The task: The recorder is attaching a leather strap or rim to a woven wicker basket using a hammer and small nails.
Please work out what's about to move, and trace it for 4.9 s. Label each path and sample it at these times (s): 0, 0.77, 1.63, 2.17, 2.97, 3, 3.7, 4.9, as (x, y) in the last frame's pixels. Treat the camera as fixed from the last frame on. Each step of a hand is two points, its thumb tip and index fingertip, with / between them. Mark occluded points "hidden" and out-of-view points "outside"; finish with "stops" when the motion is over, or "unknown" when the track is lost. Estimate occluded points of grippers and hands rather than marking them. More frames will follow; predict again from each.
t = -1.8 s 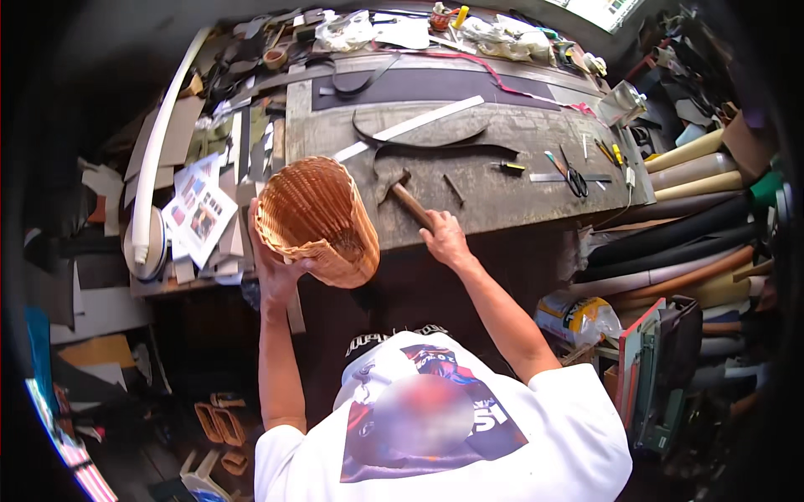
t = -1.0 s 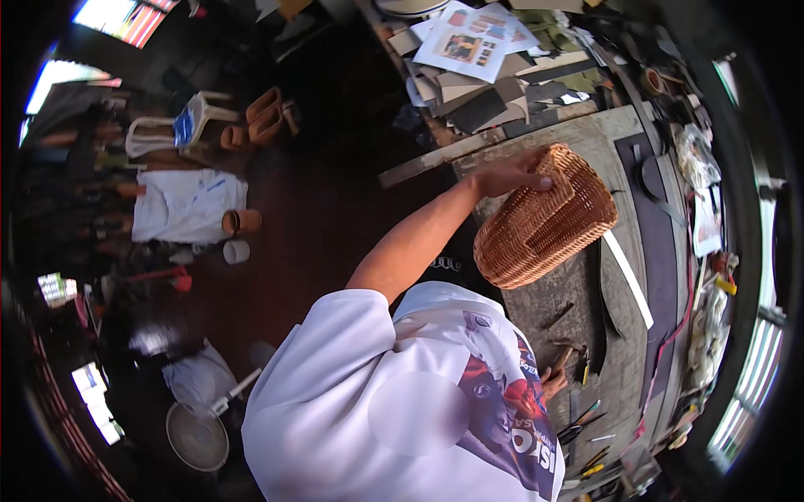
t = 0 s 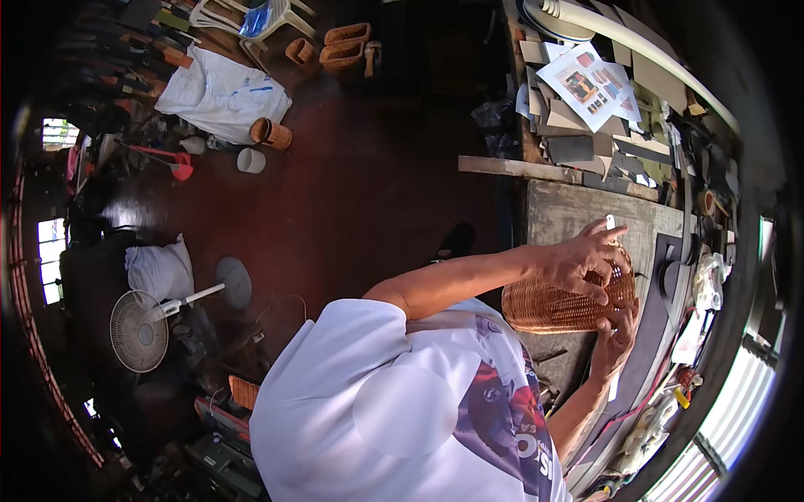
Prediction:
woven wicker basket with notch: (563, 299) (600, 292) (593, 285) (594, 289) (586, 272) (585, 268) (581, 276) (600, 276)
black leather strap: (601, 336) (601, 336) (601, 336) (601, 336) (656, 331) (660, 329) (568, 214) (578, 232)
left hand: (603, 309)/(595, 289) (611, 268)/(598, 255) (605, 250)/(591, 244) (613, 251)/(597, 244) (613, 219)/(600, 219) (616, 211)/(602, 214) (612, 228)/(601, 234) (600, 253)/(632, 234)
right hand: (597, 317)/(606, 320) (548, 359)/(555, 355) (563, 314)/(567, 312) (565, 388)/(564, 387) (682, 377)/(683, 368) (693, 375)/(694, 365) (606, 253)/(613, 251) (619, 284)/(621, 286)

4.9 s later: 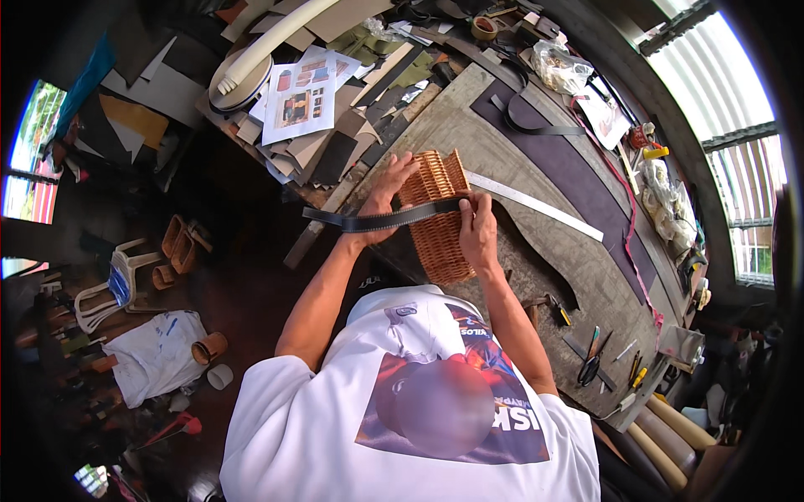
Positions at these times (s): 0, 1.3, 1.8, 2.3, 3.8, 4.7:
woven wicker basket with notch: (438, 220) (446, 215) (454, 216) (444, 216) (449, 201) (450, 191)
black leather strap: (383, 221) (328, 210) (337, 210) (384, 198) (381, 179) (382, 172)
left hand: (416, 208)/(417, 164) (191, 216)/(224, 178) (207, 200)/(233, 177) (308, 171)/(292, 149) (430, 180)/(441, 158) (433, 184)/(441, 159)
right hand: (463, 200)/(467, 197) (480, 200)/(482, 197) (485, 202)/(487, 201) (467, 205)/(474, 203) (461, 173)/(465, 168) (462, 172)/(460, 171)

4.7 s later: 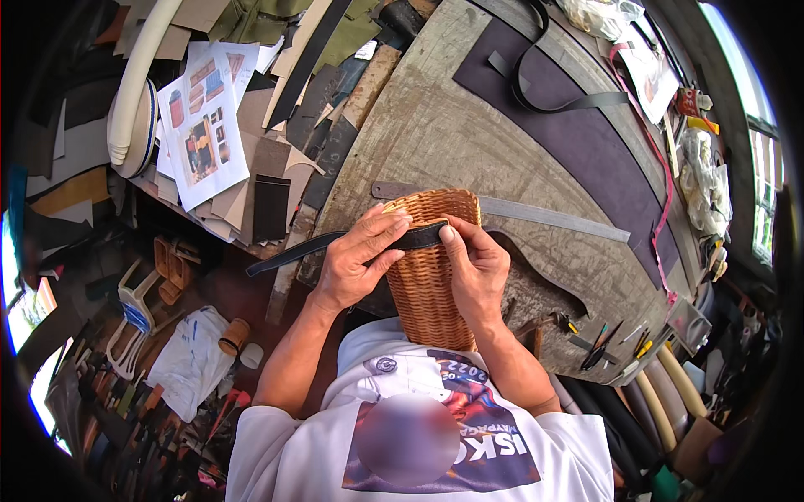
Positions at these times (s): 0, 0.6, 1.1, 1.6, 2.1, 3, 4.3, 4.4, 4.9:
woven wicker basket with notch: (430, 270) (428, 272) (433, 268) (429, 281) (439, 355) (447, 394) (388, 428) (411, 399) (429, 379)
black leather strap: (332, 240) (332, 239) (335, 237) (313, 261) (371, 330) (387, 378) (340, 432) (352, 395) (389, 353)
left hand: (404, 256)/(411, 221) (429, 239)/(427, 219) (428, 236)/(425, 221) (415, 232)/(425, 210) (410, 359)/(411, 323) (396, 378)/(337, 324) (273, 242)/(254, 212) (284, 300)/(270, 250) (417, 373)/(407, 336)
right hand: (447, 231)/(445, 219) (445, 230)/(443, 225) (461, 231)/(448, 221) (443, 227)/(430, 225) (484, 337)/(469, 315) (497, 409)/(489, 388) (402, 437)/(401, 416) (409, 391)/(407, 372) (422, 357)/(413, 340)

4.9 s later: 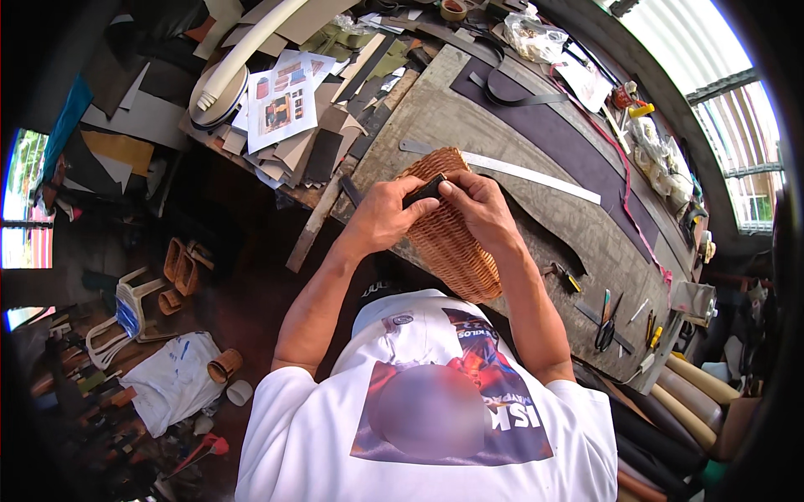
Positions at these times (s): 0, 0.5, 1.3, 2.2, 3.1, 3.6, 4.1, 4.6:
woven wicker basket with notch: (450, 231) (445, 232) (447, 235) (454, 233) (448, 208) (450, 213) (448, 205) (459, 213)
black leather strap: (417, 195) (416, 192) (410, 206) (420, 209) (441, 229) (428, 178) (422, 175) (441, 174)
left hand: (440, 206)/(430, 185) (420, 195)/(418, 195) (412, 209)/(409, 210) (426, 214)/(420, 218) (454, 233)/(439, 226) (433, 180)/(418, 189) (436, 181)/(424, 179) (444, 179)/(434, 179)
right hand: (443, 183)/(435, 188) (431, 188)/(428, 191) (423, 211)/(420, 199) (436, 208)/(433, 204) (461, 228)/(449, 220) (456, 187)/(442, 171) (441, 168)/(428, 168) (458, 174)/(443, 171)

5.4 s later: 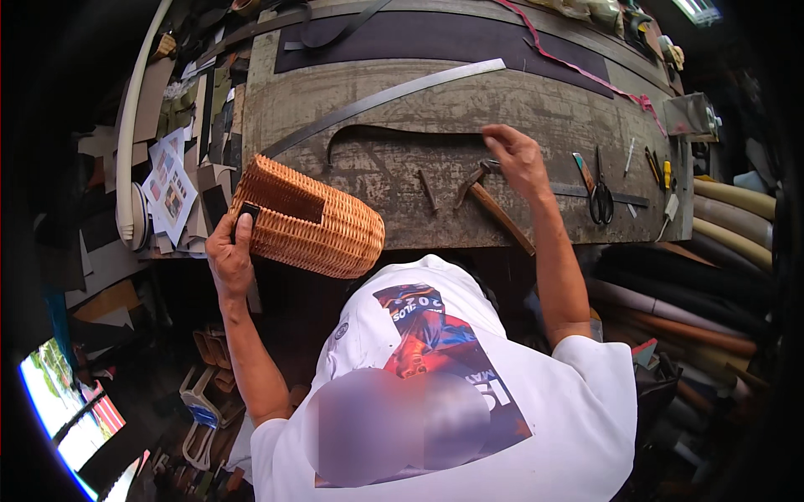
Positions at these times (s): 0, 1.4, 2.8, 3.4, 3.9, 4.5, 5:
woven wicker basket with notch: (308, 220) (296, 346) (440, 352) (488, 403) (490, 406) (504, 409) (504, 400)
black leather strap: (247, 212) (261, 324) (458, 320) (510, 391) stops
yellow and black utility knife: hidden (350, 271) (464, 398) (482, 430) (485, 430) (496, 432) (523, 405)
left hand: (247, 214)/(255, 220) (261, 326)/(268, 332) (462, 325)/(452, 319) (514, 393)/(505, 388) (515, 397)/(506, 393) (513, 392)/(509, 380) (513, 392)/(510, 379)
right hand: (488, 147)/(484, 137) (371, 268)/(374, 259) (457, 389)/(449, 392) (475, 422)/(473, 422) (480, 423)/(476, 426) (491, 428)/(492, 431) (516, 405)/(522, 398)

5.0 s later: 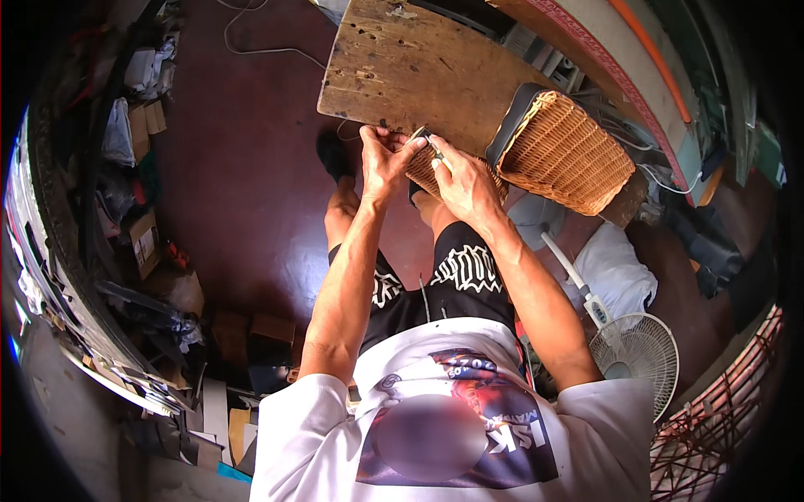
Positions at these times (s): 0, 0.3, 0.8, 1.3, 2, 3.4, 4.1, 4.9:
woven wicker basket with notch: (430, 169) (429, 173) (435, 177) (439, 182) (439, 178) (439, 182) (440, 178) (227, 297)
yellow and black utility knife: (436, 152) (442, 154) (441, 148) (441, 147) (441, 143) (449, 147) (462, 151) (315, 302)
left hand: (424, 141)/(389, 132) (424, 141)/(389, 132) (421, 141)/(391, 130) (426, 141)/(422, 149) (433, 142)/(426, 149) (435, 144)/(428, 153) (436, 137)/(430, 143) (293, 312)/(272, 303)
right hand: (440, 162)/(438, 135) (441, 159)/(437, 137) (439, 153)/(435, 133) (441, 153)/(437, 135) (443, 147)/(443, 138) (444, 153)/(448, 140) (440, 139)/(445, 145) (326, 299)/(292, 288)

